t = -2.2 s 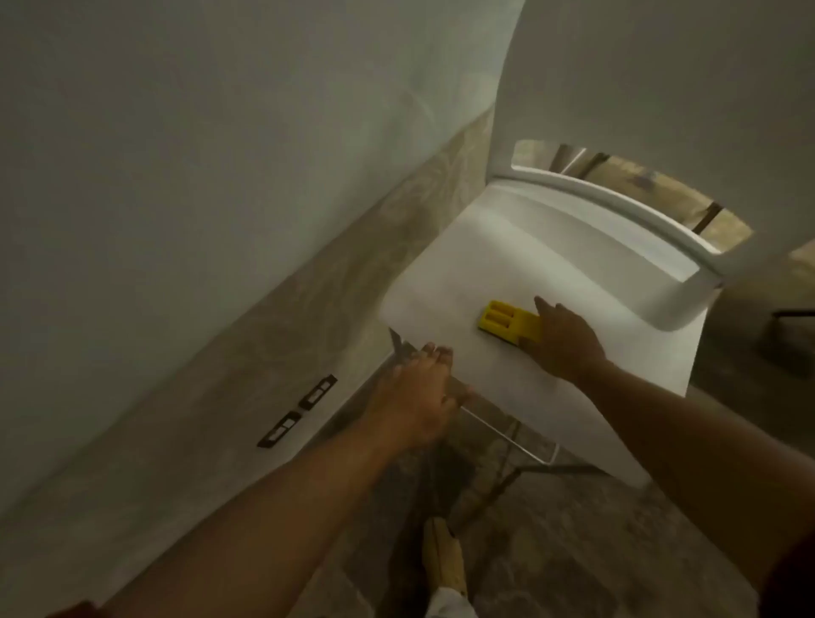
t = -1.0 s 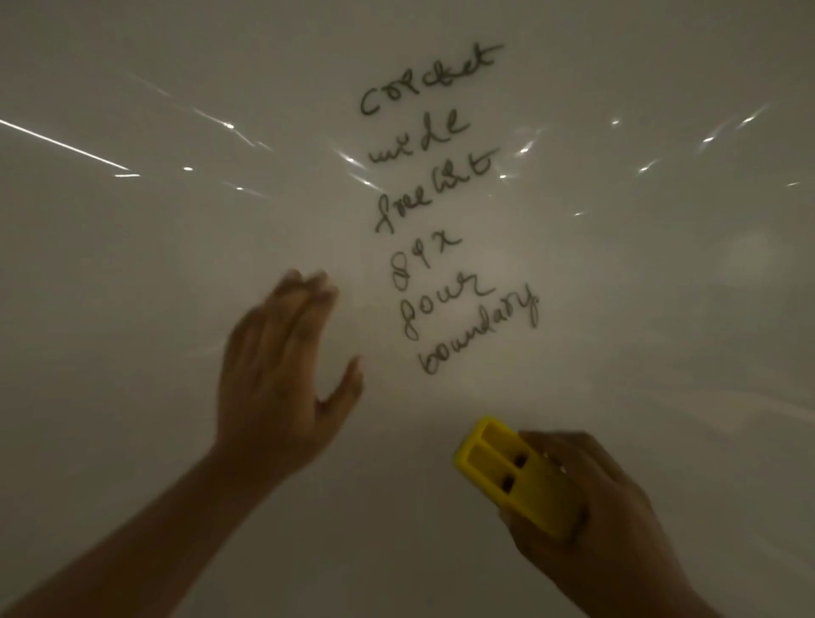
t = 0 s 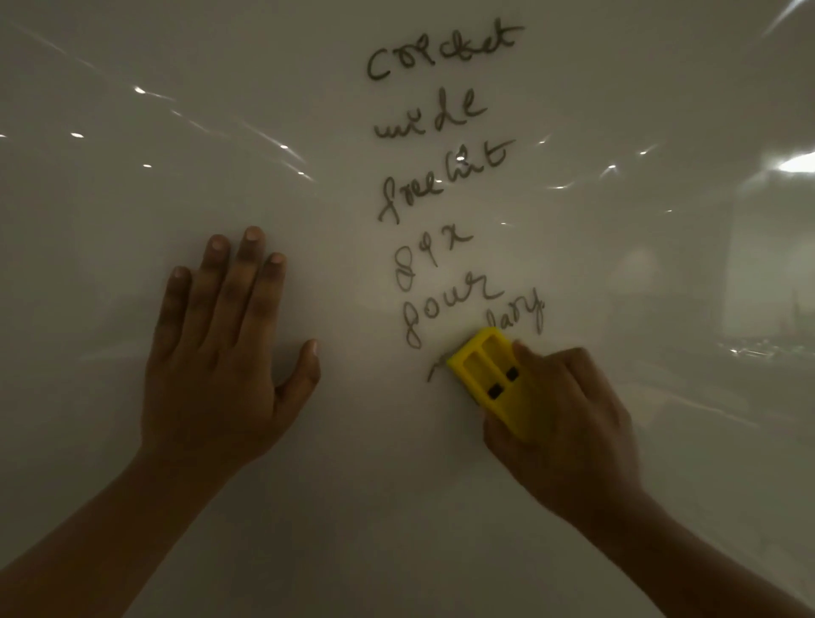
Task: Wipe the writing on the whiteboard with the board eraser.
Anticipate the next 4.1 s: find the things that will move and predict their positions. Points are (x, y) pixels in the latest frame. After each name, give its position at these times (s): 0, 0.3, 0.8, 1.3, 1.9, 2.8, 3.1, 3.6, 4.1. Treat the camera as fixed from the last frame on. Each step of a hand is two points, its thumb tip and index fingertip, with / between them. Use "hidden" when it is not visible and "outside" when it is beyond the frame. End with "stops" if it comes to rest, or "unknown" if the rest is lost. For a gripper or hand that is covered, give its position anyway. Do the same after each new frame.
yellow board eraser: (509, 391) (487, 415) (573, 340) (580, 347) (605, 342) (470, 329) (482, 349) (529, 314) (479, 346)
right hand: (491, 414)/(517, 351) (490, 419)/(509, 365) (552, 353)/(586, 307) (557, 375)/(584, 341) (574, 355)/(604, 309) (455, 354)/(470, 296) (469, 368)/(476, 313) (511, 345)/(541, 288) (470, 379)/(480, 318)

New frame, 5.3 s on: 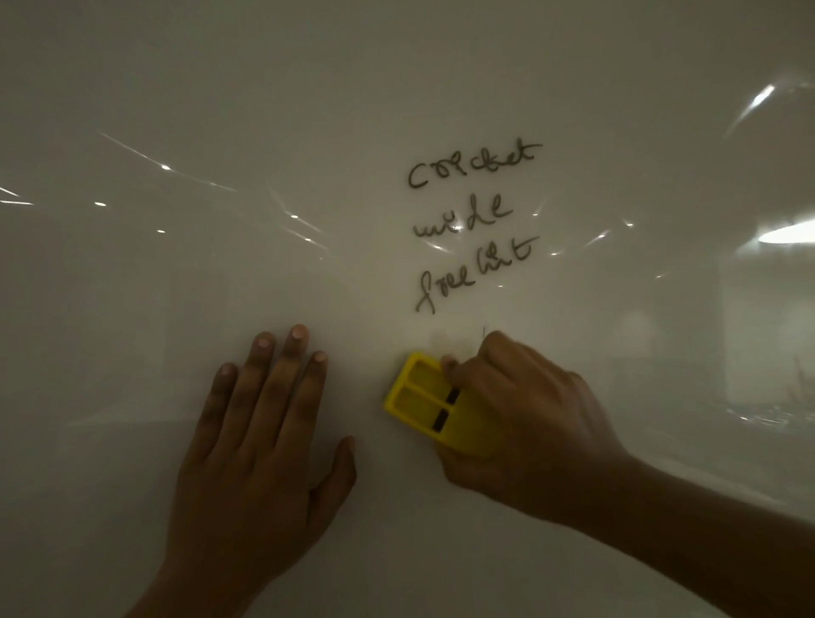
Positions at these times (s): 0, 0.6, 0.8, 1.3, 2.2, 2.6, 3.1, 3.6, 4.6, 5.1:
yellow board eraser: (457, 414) (582, 291) (496, 316) (454, 341) (541, 280) (490, 256) (491, 219) (547, 161) (430, 491) (415, 393)
left hand: (336, 435)/(308, 353) (333, 433)/(308, 353) (331, 433)/(309, 353) (330, 432)/(307, 354) (331, 435)/(306, 357) (328, 436)/(304, 357) (331, 438)/(306, 357) (335, 424)/(307, 365) (298, 427)/(295, 353) (297, 427)/(294, 354)
right hand: (457, 448)/(461, 376) (551, 275)/(595, 232) (471, 344)/(499, 277) (438, 370)/(454, 301) (511, 293)/(549, 238) (473, 268)/(502, 207) (463, 240)/(496, 179) (511, 150)/(558, 102) (430, 489)/(404, 442) (413, 412)/(406, 361)

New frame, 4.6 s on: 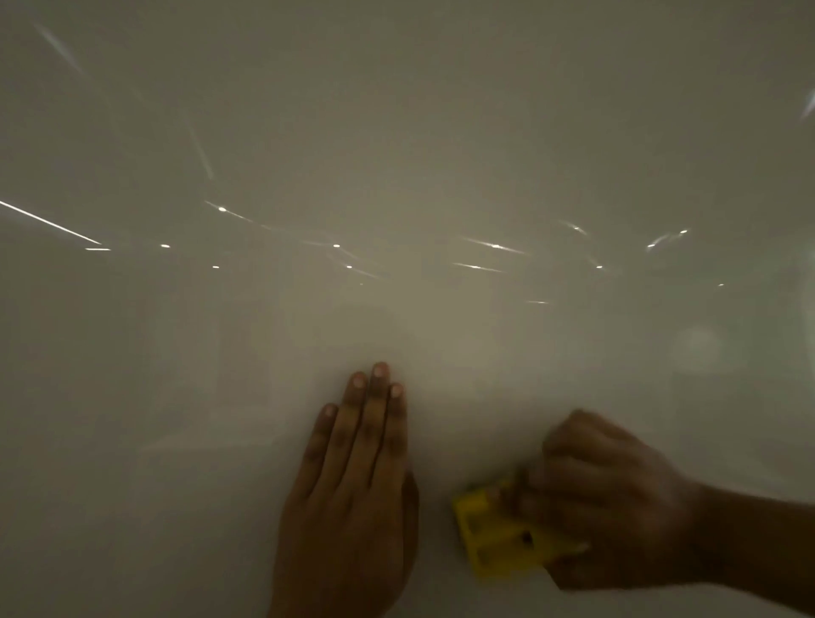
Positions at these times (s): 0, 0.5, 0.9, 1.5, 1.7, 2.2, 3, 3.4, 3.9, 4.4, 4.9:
yellow board eraser: (535, 526) (508, 421) (631, 285) (735, 268) (634, 195) (520, 538) (638, 313) (795, 334) (658, 409) (528, 535) outside
left hand: (391, 456)/(384, 382) (390, 456)/(383, 383) (392, 455)/(385, 382) (396, 452)/(385, 379) (396, 450)/(385, 377) (390, 457)/(382, 384) (392, 455)/(383, 384) (392, 457)/(384, 383) (396, 457)/(385, 384) (394, 459)/(380, 389) outside
right hand: (534, 523)/(500, 472) (509, 441)/(495, 387) (612, 299)/(629, 234) (704, 277)/(758, 237) (608, 209)/(652, 158) (509, 528)/(477, 474) (608, 365)/(638, 318) (750, 348)/(806, 322) (628, 424)/(650, 387) (518, 550)/(506, 477) outside

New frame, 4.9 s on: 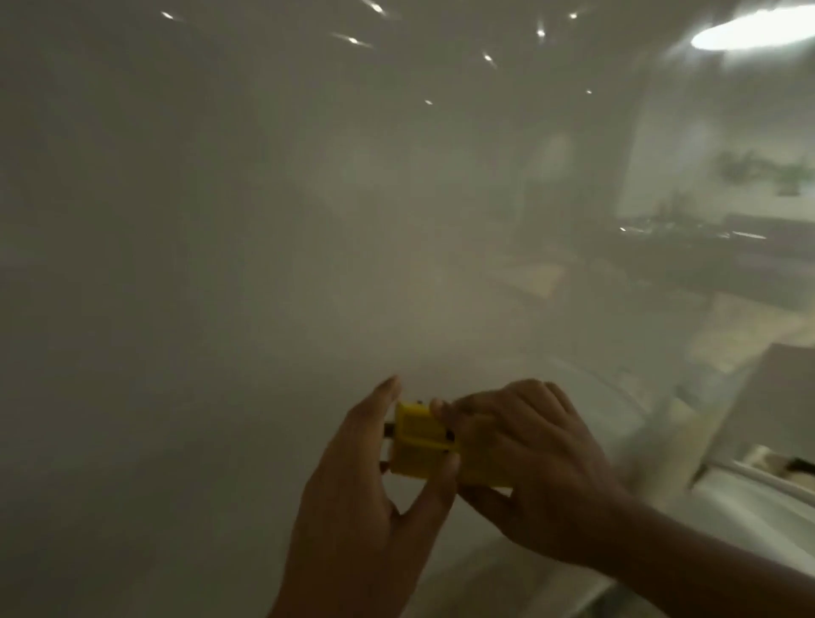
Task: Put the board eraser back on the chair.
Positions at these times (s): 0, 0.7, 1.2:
yellow board eraser: (458, 447) (787, 588) outside
left hand: (464, 469)/(409, 369) (775, 562)/(716, 548) outside/(787, 576)
right hand: (445, 470)/(436, 406) outside outside

